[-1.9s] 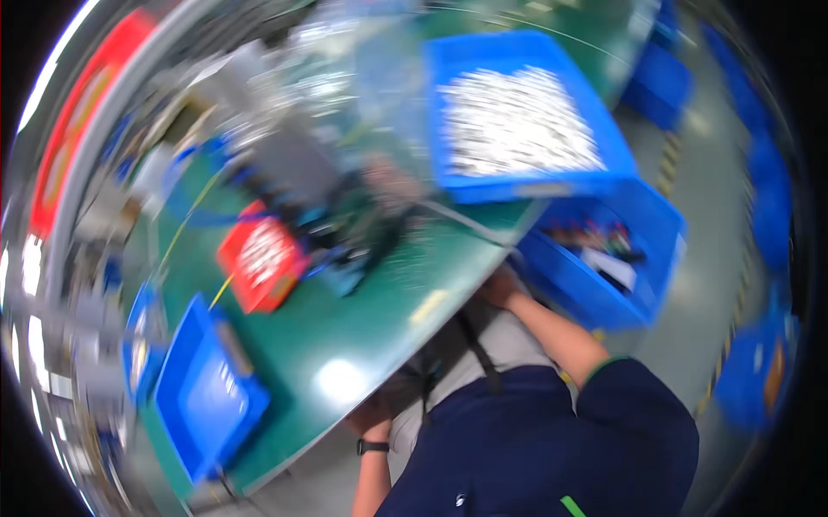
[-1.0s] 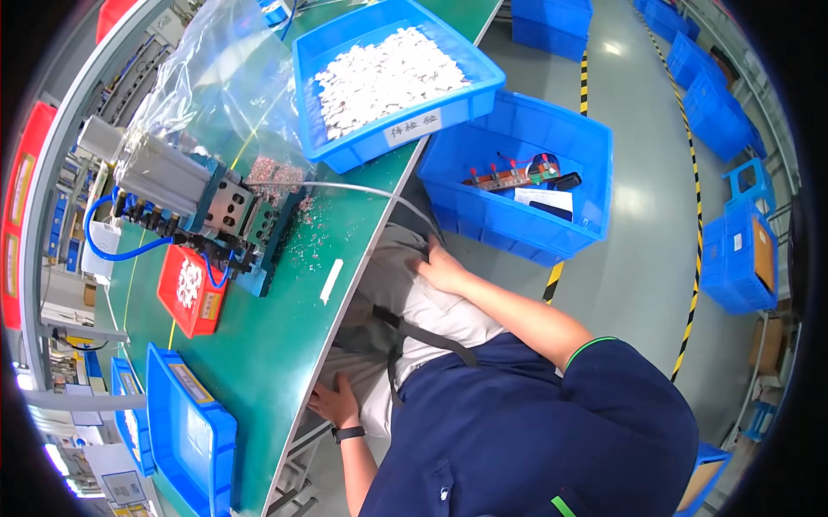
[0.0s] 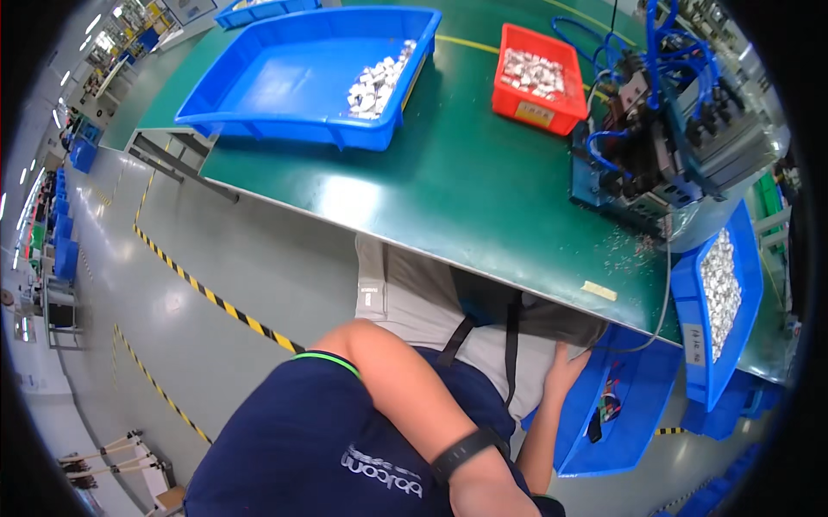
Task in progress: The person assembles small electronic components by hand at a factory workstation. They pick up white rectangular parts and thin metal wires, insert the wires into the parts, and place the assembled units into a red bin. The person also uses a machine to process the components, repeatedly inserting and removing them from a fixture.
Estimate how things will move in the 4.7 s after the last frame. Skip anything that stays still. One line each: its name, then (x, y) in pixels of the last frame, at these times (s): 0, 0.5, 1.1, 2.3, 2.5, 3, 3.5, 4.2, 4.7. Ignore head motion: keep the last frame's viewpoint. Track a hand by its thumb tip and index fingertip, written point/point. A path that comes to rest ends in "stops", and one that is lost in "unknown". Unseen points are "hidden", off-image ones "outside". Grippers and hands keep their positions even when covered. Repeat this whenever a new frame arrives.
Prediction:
first handful of white wired parts: (375, 88) (375, 88) (375, 88) (375, 88) (375, 88) (375, 88) (375, 88) (375, 88) (384, 104)
left hand: outside outside (403, 482)/(522, 430) (521, 413)/(557, 401) (544, 419)/(578, 405) (642, 421)/(698, 382) (369, 117)/(357, 104) (430, 61)/(432, 55) (374, 139)/(398, 90)
right hand: (562, 343)/(593, 341) (566, 346)/(594, 342) (563, 345)/(590, 340) (547, 326)/(580, 328) (549, 327)/(586, 328) (549, 332)/(569, 332) (554, 335)/(597, 328) (560, 328)/(585, 316) (561, 334)/(580, 322)

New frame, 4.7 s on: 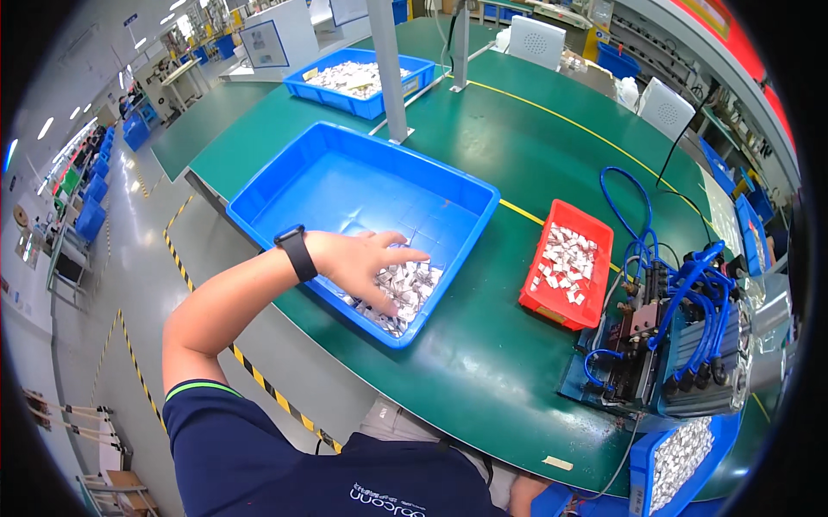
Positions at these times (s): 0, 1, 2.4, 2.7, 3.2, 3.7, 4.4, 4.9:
first handful of white wired parts: (404, 284) (431, 241) (515, 299) (525, 377) (518, 357) stops
second handful of white wired parts: hidden hidden hidden (388, 245) (388, 245) (388, 245) (496, 352) hidden
left hand: (390, 311)/(422, 258) (420, 275)/(451, 234) (493, 286)/(514, 282) (513, 374)/(525, 370) (482, 375)/(511, 345) (408, 225)/(388, 197) (479, 365)/(502, 344) (522, 389)/(541, 384)
right hand: (524, 460)/(545, 451) (515, 473)/(526, 466) (519, 464)/(532, 457) (519, 465)/(529, 459) (514, 468)/(526, 460) (522, 460)/(536, 452) (516, 464)/(527, 457) (521, 457)/(560, 458)

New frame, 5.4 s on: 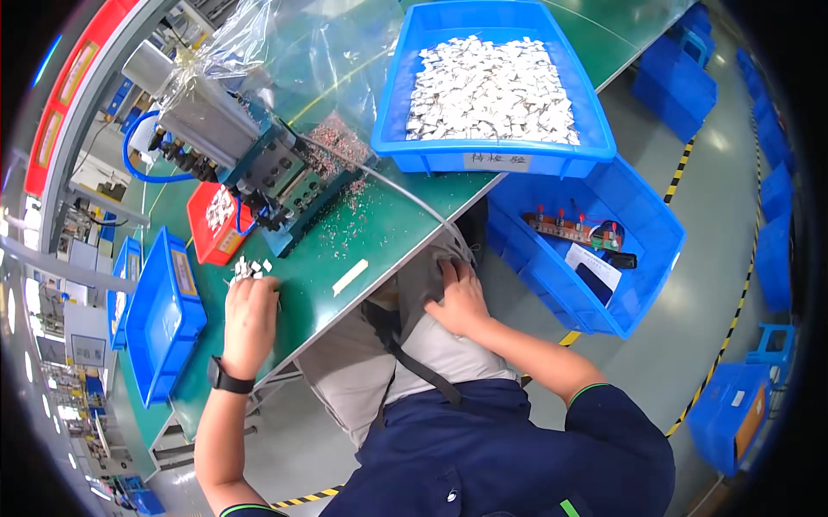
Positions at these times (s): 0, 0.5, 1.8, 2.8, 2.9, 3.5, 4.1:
white rectangular part with wires: hidden (232, 292) (344, 293) (335, 227) (331, 210) (325, 194) (328, 189)
left hand: (270, 299)/(272, 284) (244, 286)/(240, 286) (327, 298)/(336, 292) (312, 299)/(320, 293) (321, 316)/(324, 304) (333, 324)/(336, 315) (334, 323)/(336, 317)
right hand: (430, 300)/(447, 258) (437, 300)/(451, 258) (354, 301)/(356, 282) (333, 218)/(339, 229) (330, 200)/(334, 210) (326, 185)/(332, 197) (330, 179)/(335, 191)

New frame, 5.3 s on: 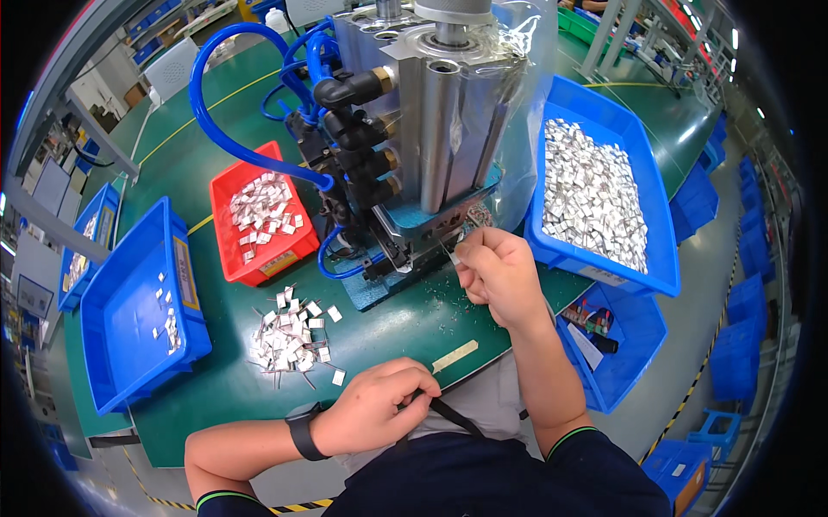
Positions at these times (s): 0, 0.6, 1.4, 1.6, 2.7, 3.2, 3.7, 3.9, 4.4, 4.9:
white rectangular part with wires: (455, 260) (448, 282) hidden hidden hidden (422, 309) stops
white rectangular part with wires: (338, 377) (368, 355) (382, 332) (385, 327) (413, 346) (439, 325) (452, 252) stops
left hand: (424, 403)/(430, 395) (344, 380)/(354, 345) (372, 353)/(371, 335) (382, 330)/(377, 318) (396, 340)/(398, 342) (389, 336)/(395, 330) (421, 372)/(417, 370) (421, 372)/(416, 371) (421, 373)/(416, 372) (418, 378)/(416, 372)
right hand: (462, 246)/(463, 260) (452, 275)/(457, 284) (410, 321)/(418, 307) (395, 336)/(383, 304) (417, 339)/(419, 348) (440, 315)/(441, 325) (455, 249)/(459, 263) (456, 249)/(460, 263) unknown

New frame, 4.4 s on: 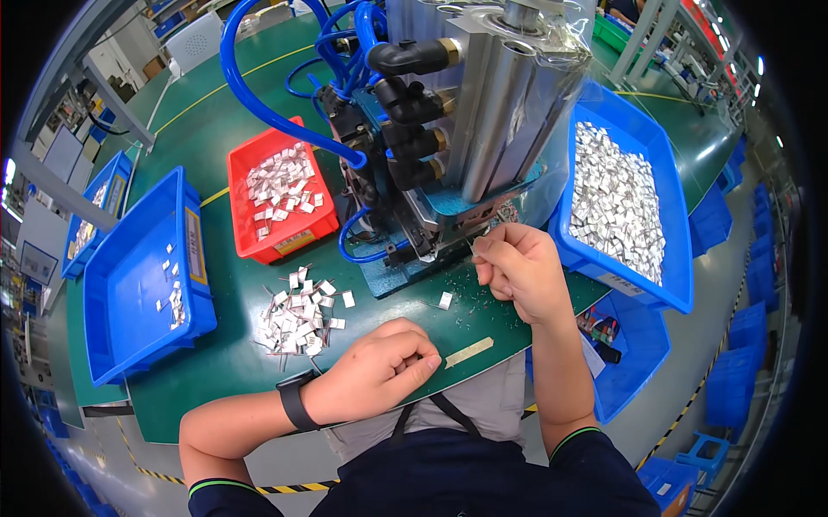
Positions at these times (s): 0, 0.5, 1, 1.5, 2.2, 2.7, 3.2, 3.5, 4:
white rectangular part with wires: (476, 245) (475, 246) (476, 274) hidden hidden hidden hidden hidden hidden
white rectangular part with wires: (348, 299) (348, 299) (374, 308) (401, 317) (419, 309) (465, 276) (475, 252) stops
left hand: (433, 366)/(428, 365) (430, 370)/(428, 365) (350, 337)/(361, 299) (392, 319)/(391, 305) (412, 331)/(413, 313) (418, 339)/(413, 318) (425, 352)/(420, 331) stops

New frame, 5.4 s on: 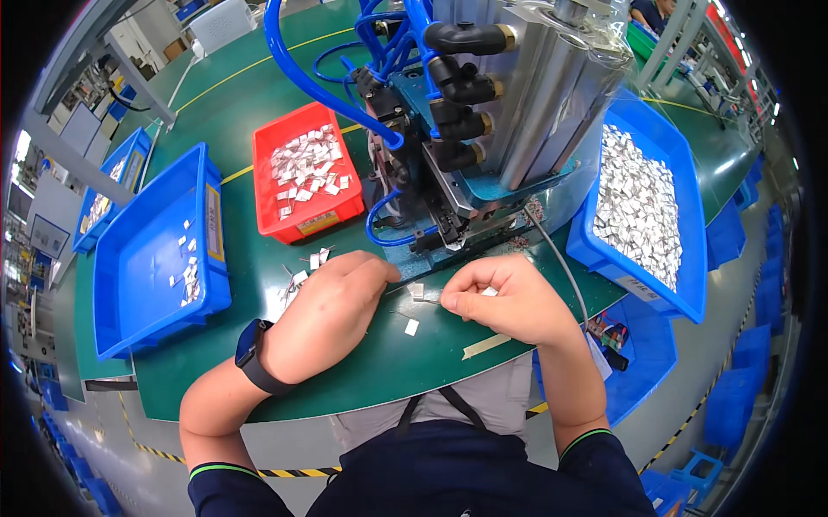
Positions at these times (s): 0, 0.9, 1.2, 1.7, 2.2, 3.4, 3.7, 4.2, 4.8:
white rectangular part with wires: (417, 291) (434, 299) (434, 301) (447, 315) (503, 244) (503, 245) (503, 253) hidden hidden
white rectangular part with wires: (411, 327) (411, 327) (411, 327) (411, 327) (411, 327) (411, 327) (418, 320) (428, 308) hidden
left hand: (383, 291)/(392, 281) (415, 306)/(416, 288) (422, 296)/(425, 297) (425, 302)/(427, 304) (450, 363)/(454, 348) (433, 360)/(448, 341) (399, 344)/(418, 310) (419, 320)/(424, 299) (423, 329)/(426, 317)
right hand: (452, 300)/(450, 302) (457, 299)/(457, 297) (440, 303)/(439, 305) (453, 315)/(455, 322) (506, 240)/(512, 257) (507, 239)/(507, 251) (510, 247)/(509, 256) (516, 256)/(533, 255) (487, 279)/(495, 262)

